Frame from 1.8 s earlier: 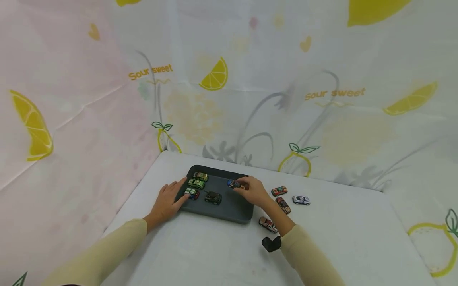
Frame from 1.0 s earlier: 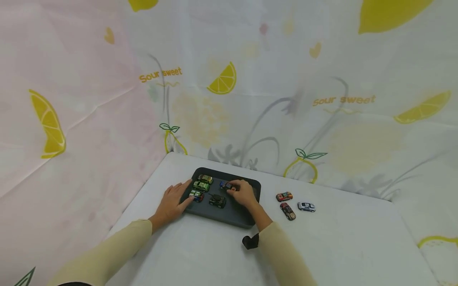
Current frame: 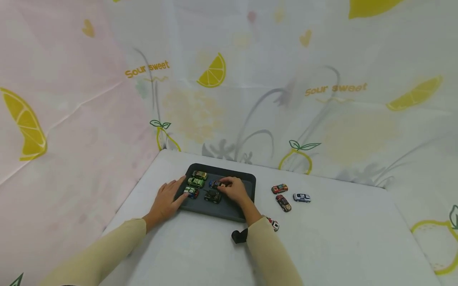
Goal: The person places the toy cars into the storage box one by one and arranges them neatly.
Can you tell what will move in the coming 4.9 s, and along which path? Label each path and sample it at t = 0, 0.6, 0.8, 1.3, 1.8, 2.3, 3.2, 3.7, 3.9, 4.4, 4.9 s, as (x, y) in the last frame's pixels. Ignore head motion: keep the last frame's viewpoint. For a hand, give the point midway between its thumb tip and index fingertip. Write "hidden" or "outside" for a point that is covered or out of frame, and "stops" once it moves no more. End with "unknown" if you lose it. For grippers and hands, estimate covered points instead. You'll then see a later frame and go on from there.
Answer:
right hand: (214, 185) (215, 188) (215, 188) (215, 187) (215, 187) (216, 187) (215, 187) (215, 187) (215, 186) (218, 179) (271, 165)

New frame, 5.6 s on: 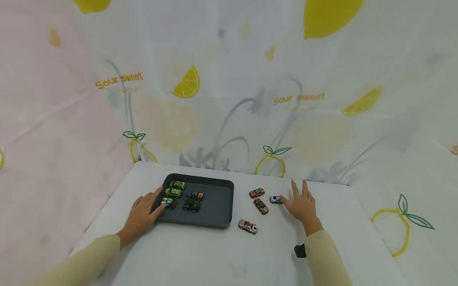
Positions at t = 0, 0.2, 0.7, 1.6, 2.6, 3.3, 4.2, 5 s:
white and blue toy car: (278, 199) (278, 199) (278, 200) (279, 200) (280, 195) (266, 182) (228, 179) (218, 183)
right hand: (284, 190) (283, 191) (276, 193) (271, 201) (278, 198) (264, 185) (224, 181) (215, 185)

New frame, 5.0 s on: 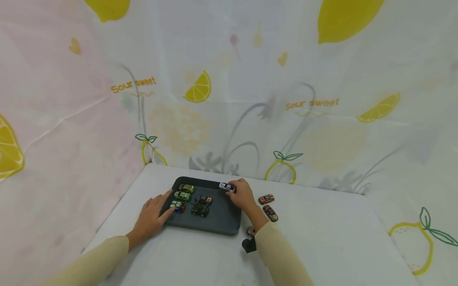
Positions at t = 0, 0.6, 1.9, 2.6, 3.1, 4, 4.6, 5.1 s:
white and blue toy car: (227, 188) (224, 188) (217, 187) (212, 186) (211, 187) (197, 188) (202, 186) (197, 189)
right hand: (223, 189) (220, 191) (213, 190) (208, 189) (207, 189) (195, 190) (200, 187) (195, 192)

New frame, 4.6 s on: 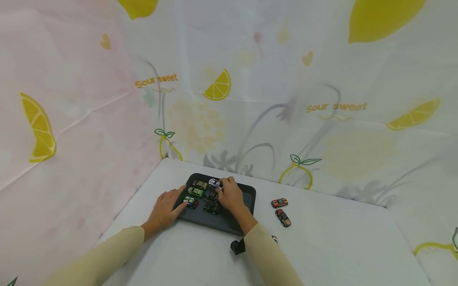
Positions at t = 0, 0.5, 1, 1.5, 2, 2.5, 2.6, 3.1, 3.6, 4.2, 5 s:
white and blue toy car: (215, 184) (210, 187) (216, 189) (218, 189) (221, 186) (224, 185) (224, 185) (222, 188) (222, 189) (221, 188) hidden
right hand: (213, 185) (208, 189) (213, 191) (215, 191) (218, 188) (222, 188) (221, 187) (221, 189) (220, 191) (216, 189) (206, 195)

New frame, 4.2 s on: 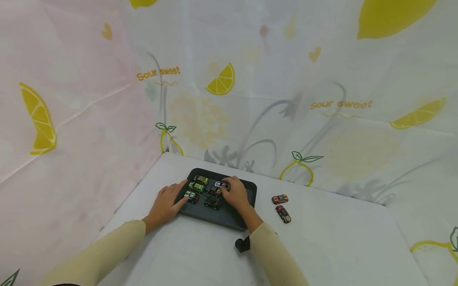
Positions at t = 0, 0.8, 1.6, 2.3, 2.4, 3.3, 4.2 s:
right hand: (217, 185) (207, 191) (215, 191) (215, 194) (214, 194) (206, 198) (208, 201)

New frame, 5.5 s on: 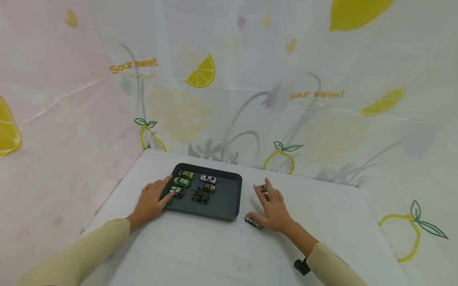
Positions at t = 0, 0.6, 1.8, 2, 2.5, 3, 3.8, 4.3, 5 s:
white and red toy car: (254, 221) (253, 221) (251, 213) (251, 203) (239, 195) (225, 197) (221, 200) stops
right hand: (248, 199) (246, 221) (247, 216) (245, 206) (232, 196) (220, 200) (215, 202) stops

